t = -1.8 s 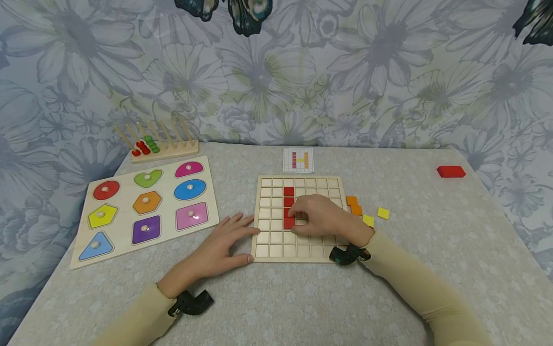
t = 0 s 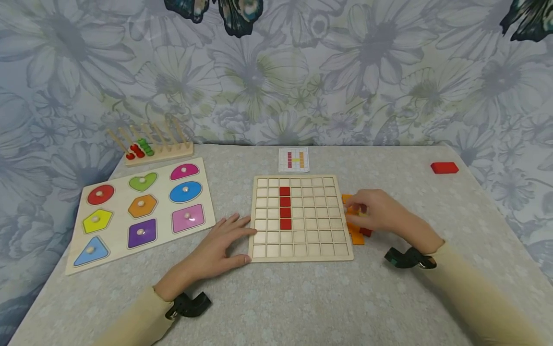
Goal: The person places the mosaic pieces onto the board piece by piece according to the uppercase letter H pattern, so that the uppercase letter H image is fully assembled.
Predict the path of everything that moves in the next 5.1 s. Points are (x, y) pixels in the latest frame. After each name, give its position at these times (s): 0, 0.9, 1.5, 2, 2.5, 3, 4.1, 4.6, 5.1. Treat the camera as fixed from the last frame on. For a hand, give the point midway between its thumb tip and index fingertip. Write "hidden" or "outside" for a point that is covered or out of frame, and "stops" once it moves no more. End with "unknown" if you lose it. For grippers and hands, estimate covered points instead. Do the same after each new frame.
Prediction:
red square tile: (366, 232) (366, 232) (366, 230) (369, 229) (368, 228) (369, 228) (343, 219) (317, 220) (302, 223)
right hand: (338, 214) (365, 230) (361, 233) (364, 231) (362, 232) (362, 232) (336, 223) (311, 224) (297, 226)

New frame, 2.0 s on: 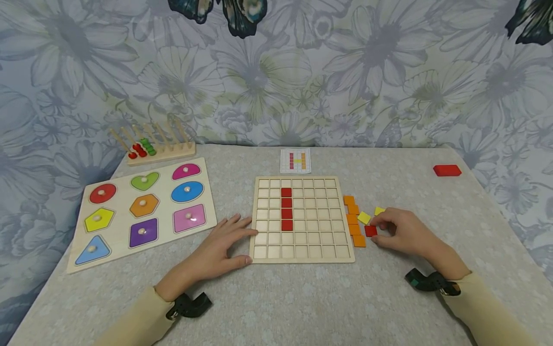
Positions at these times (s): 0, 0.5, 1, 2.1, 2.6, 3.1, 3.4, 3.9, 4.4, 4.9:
red square tile: (371, 231) (370, 230) (371, 230) (344, 221) (319, 222) (303, 224) (297, 226) (294, 228) (291, 232) (289, 234)
right hand: (366, 233) (363, 234) (363, 234) (338, 225) (313, 225) (298, 227) (291, 229) (286, 231) (285, 233) (284, 236)

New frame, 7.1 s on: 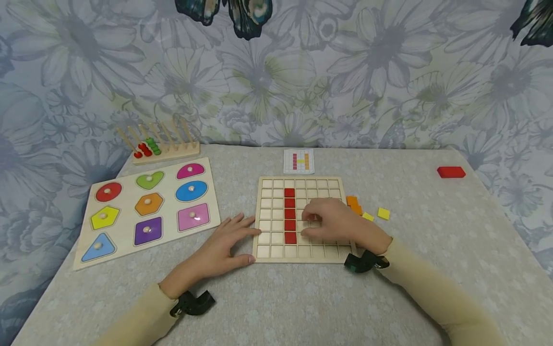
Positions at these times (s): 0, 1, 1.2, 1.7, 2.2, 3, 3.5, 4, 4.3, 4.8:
yellow square tile: (384, 213) (384, 213) (384, 213) (384, 213) (384, 212) (384, 212) (380, 209) (361, 203) (346, 205) (324, 208)
right hand: (298, 229) (371, 210) (377, 210) (377, 217) (377, 216) (377, 215) (373, 212) (354, 208) (339, 208) (317, 210)

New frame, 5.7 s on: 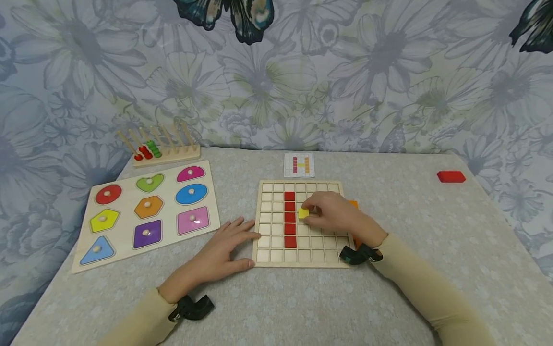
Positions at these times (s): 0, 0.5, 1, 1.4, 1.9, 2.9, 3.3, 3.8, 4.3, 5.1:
right hand: (296, 215) (295, 217) (295, 218) (294, 218) (296, 217) (357, 218) (360, 223) stops

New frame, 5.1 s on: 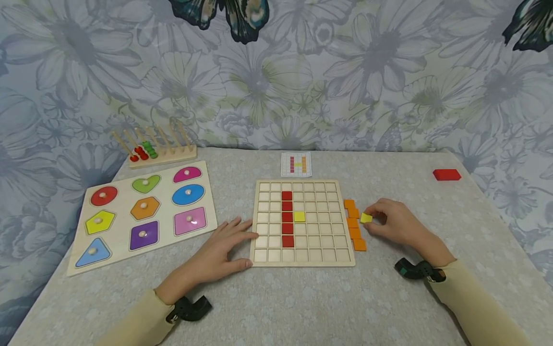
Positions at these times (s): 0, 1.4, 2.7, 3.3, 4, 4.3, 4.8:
yellow square tile: (366, 218) (316, 213) (311, 217) stops
right hand: (358, 221) (308, 215) (304, 217) (304, 217) (305, 217) (307, 215) (331, 207)

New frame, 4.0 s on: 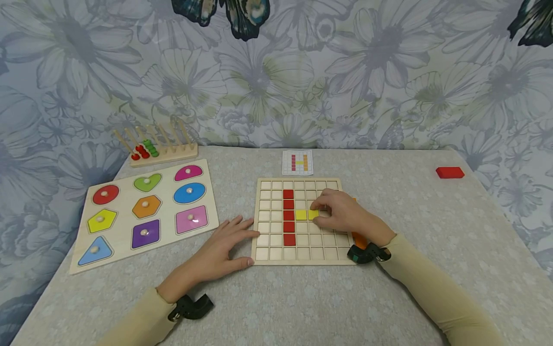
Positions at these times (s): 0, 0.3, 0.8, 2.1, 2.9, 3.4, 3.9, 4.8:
orange square tile: hidden hidden (351, 204) (351, 202) (349, 195) (350, 195) stops
right hand: (306, 215) (308, 214) (333, 206) (346, 200) (341, 195) (342, 196) (342, 195) (344, 192)

